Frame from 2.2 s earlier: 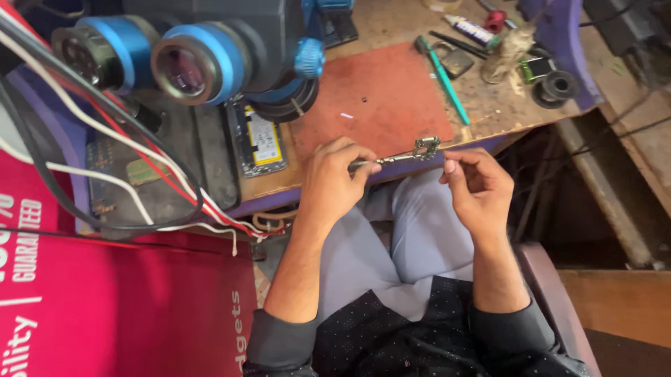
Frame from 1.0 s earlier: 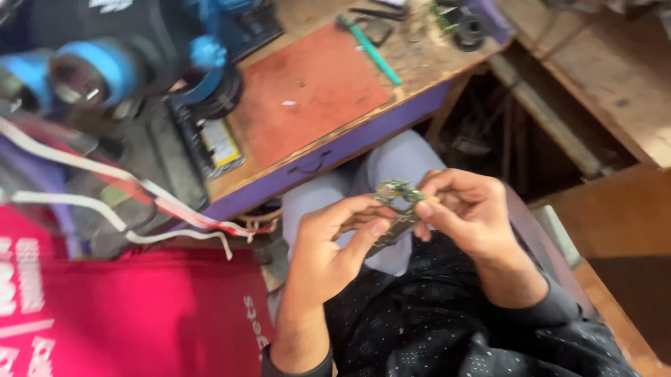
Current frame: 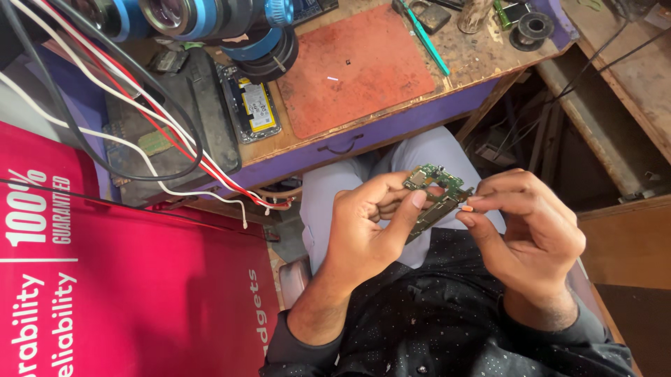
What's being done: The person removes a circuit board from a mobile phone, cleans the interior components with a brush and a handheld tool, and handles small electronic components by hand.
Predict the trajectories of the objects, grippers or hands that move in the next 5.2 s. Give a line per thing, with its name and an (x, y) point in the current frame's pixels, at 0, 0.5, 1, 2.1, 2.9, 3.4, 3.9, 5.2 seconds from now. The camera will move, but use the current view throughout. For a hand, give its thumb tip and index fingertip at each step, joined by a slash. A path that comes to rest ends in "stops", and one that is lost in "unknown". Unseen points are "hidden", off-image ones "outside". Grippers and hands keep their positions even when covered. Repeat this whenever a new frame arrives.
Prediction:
green L-shaped phone circuit board: (436, 199) (433, 186) (428, 178) (443, 194) (449, 198) (429, 188) (441, 193) (448, 198)
small copper-backed dual camera module: (467, 206) (456, 189) (478, 196) (460, 193) (463, 197) (439, 194) (451, 200) (460, 201)
left hand: (418, 195)/(426, 179) (437, 200)/(431, 186) (424, 190)/(406, 156) (443, 207)/(442, 191) (448, 211)/(445, 198) (429, 201)/(429, 191) (438, 206)/(433, 196) (450, 207)/(437, 202)
right hand: (460, 210)/(477, 197) (452, 195)/(465, 185) (482, 198)/(493, 189) (458, 197)/(474, 187) (457, 200)/(477, 192) (486, 200)/(508, 185) (461, 205)/(464, 197) (466, 203)/(473, 197)

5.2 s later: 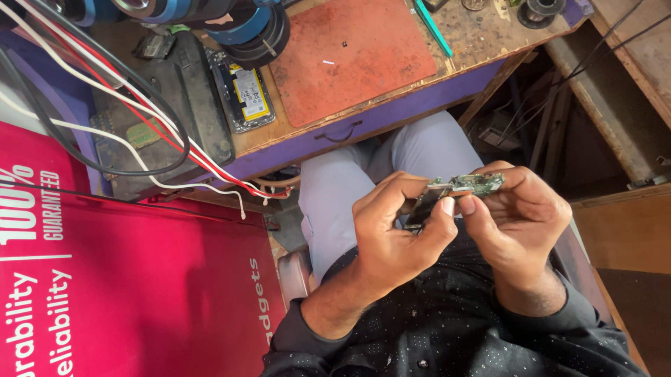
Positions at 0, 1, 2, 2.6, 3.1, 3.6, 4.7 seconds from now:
left hand: (450, 198)/(437, 194) (457, 203)/(450, 188) (453, 201)/(461, 194) (459, 204)/(462, 179) (457, 199)/(459, 181) (457, 204)/(453, 192) (452, 201)/(456, 184)

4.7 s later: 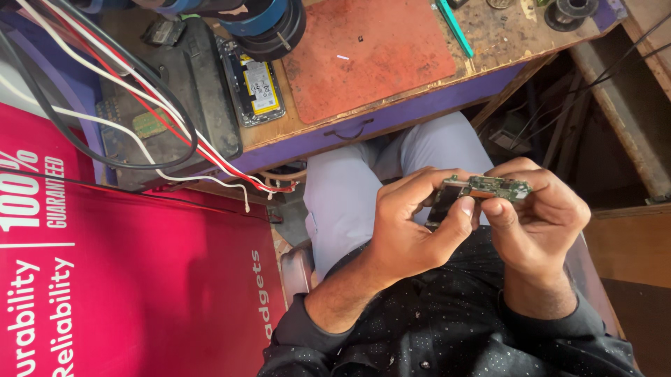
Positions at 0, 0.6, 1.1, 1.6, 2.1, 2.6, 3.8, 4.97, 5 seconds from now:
green L-shaped phone circuit board: (468, 190) (426, 186) (435, 193) (441, 196) (449, 181) (373, 155) (210, 126) (490, 268) (506, 303)
small copper-backed dual camera module: (481, 194) (416, 185) (436, 194) (443, 188) (450, 181) (374, 159) (227, 119) hidden hidden
left hand: (469, 202)/(473, 185) (416, 168)/(474, 186) (428, 181)/(470, 180) (427, 197)/(476, 177) (433, 181)/(442, 151) (349, 169)/(351, 152) (202, 152)/(201, 123) (438, 282)/(448, 255) (447, 305)/(464, 279)
right hand: (490, 203)/(490, 191) (479, 227)/(497, 183) (464, 213)/(469, 203) (460, 218)/(460, 193) (466, 211)/(469, 185) (418, 164)/(418, 133) (250, 134)/(244, 114) (536, 294)/(555, 288) (551, 293)/(569, 287)

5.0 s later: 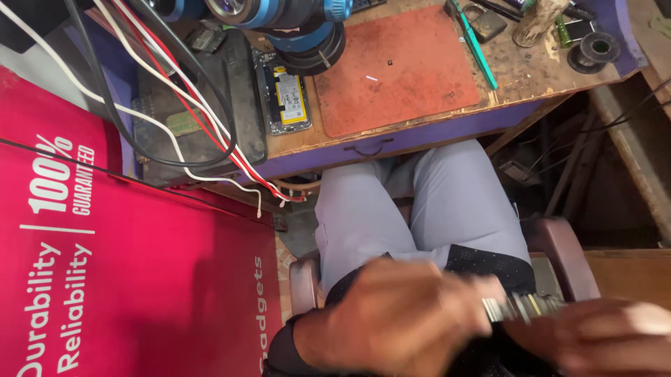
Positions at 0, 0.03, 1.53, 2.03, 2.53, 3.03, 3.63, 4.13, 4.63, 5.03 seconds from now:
green L-shaped phone circuit board: (520, 307) (533, 344) (458, 223) (463, 223) (463, 227) (460, 223) (446, 184) (392, 137) (515, 109) (522, 104)
open phone body with yellow-edged battery: (285, 97) (285, 97) (285, 97) (285, 97) (285, 97) (285, 97) (285, 97) (285, 97) (290, 77) (285, 70)
left hand: (469, 316)/(483, 291) (477, 341)/(499, 318) (478, 241)/(462, 206) (484, 241)/(467, 207) (483, 238)/(465, 211) (483, 236)/(462, 207) (466, 193)/(451, 165) (369, 120)/(354, 105) (323, 87)/(265, 69) (319, 82)/(271, 71)
right hand: (562, 338)/(582, 335) (577, 339)/(596, 335) (502, 233)/(516, 227) (504, 224)/(520, 216) (499, 219)/(515, 205) (502, 226)/(514, 206) (479, 183)/(494, 153) (410, 185)/(404, 176) (477, 148)/(473, 142) (481, 149)/(481, 144)

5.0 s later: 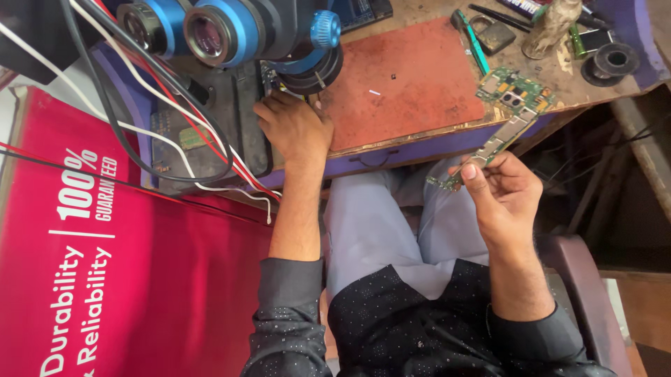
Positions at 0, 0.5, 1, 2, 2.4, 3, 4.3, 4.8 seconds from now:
green L-shaped phone circuit board: (507, 124) (501, 113) (513, 123) (469, 162) (430, 168) (460, 199) stops
open phone body with yellow-edged battery: (285, 90) (294, 97) (301, 93) (396, 189) (432, 193) (453, 235) (450, 231) (454, 236)
small copper-backed dual camera module: (513, 99) (487, 88) (499, 100) (451, 132) (433, 145) (477, 180) (487, 189) (485, 188)
left hand: (318, 101)/(271, 92) (323, 109)/(272, 95) (318, 104)/(276, 97) (389, 189)/(385, 170) (415, 176)/(428, 158) (449, 207)/(462, 187) (419, 186)/(473, 188) (429, 192)/(473, 185)
right hand: (468, 167)/(469, 162) (488, 163)/(481, 156) (496, 176)/(487, 171) (492, 192)/(497, 183) (448, 212)/(448, 193) (495, 198)/(517, 165) (505, 187)/(502, 174) (499, 185)/(498, 173)

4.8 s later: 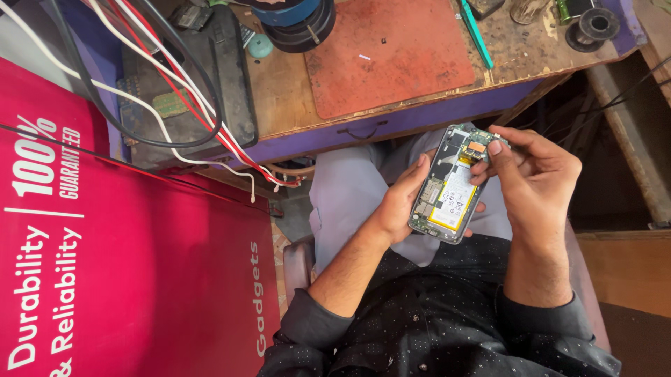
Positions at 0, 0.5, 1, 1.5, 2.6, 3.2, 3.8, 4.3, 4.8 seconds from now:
green L-shaped phone circuit board: (453, 157) (456, 156) (458, 155) (457, 156) (457, 154) (455, 151) (468, 162) stops
open phone body with yellow-edged battery: (451, 186) (460, 192) (463, 195) (461, 194) (459, 194) (458, 188) (466, 202) (469, 208) (467, 208)
small copper-backed dual camera module: (477, 148) (477, 151) (480, 151) (477, 152) (475, 148) (472, 148) (488, 165) (492, 173) (492, 172)
left hand: (421, 153)/(464, 147) (443, 168)/(469, 155) (450, 171)/(456, 145) (448, 169)/(458, 153) (447, 169)/(445, 132) (444, 168)/(457, 150) (446, 188)/(462, 161) (449, 196)/(465, 167) (447, 192)/(463, 168)
right hand: (491, 144)/(490, 131) (490, 145)/(497, 131) (498, 142)/(502, 138) (493, 144)/(495, 134) (481, 151)/(493, 124) (479, 159)/(491, 133) (491, 170)/(505, 158) (490, 178)/(508, 165) (492, 177)/(507, 165)

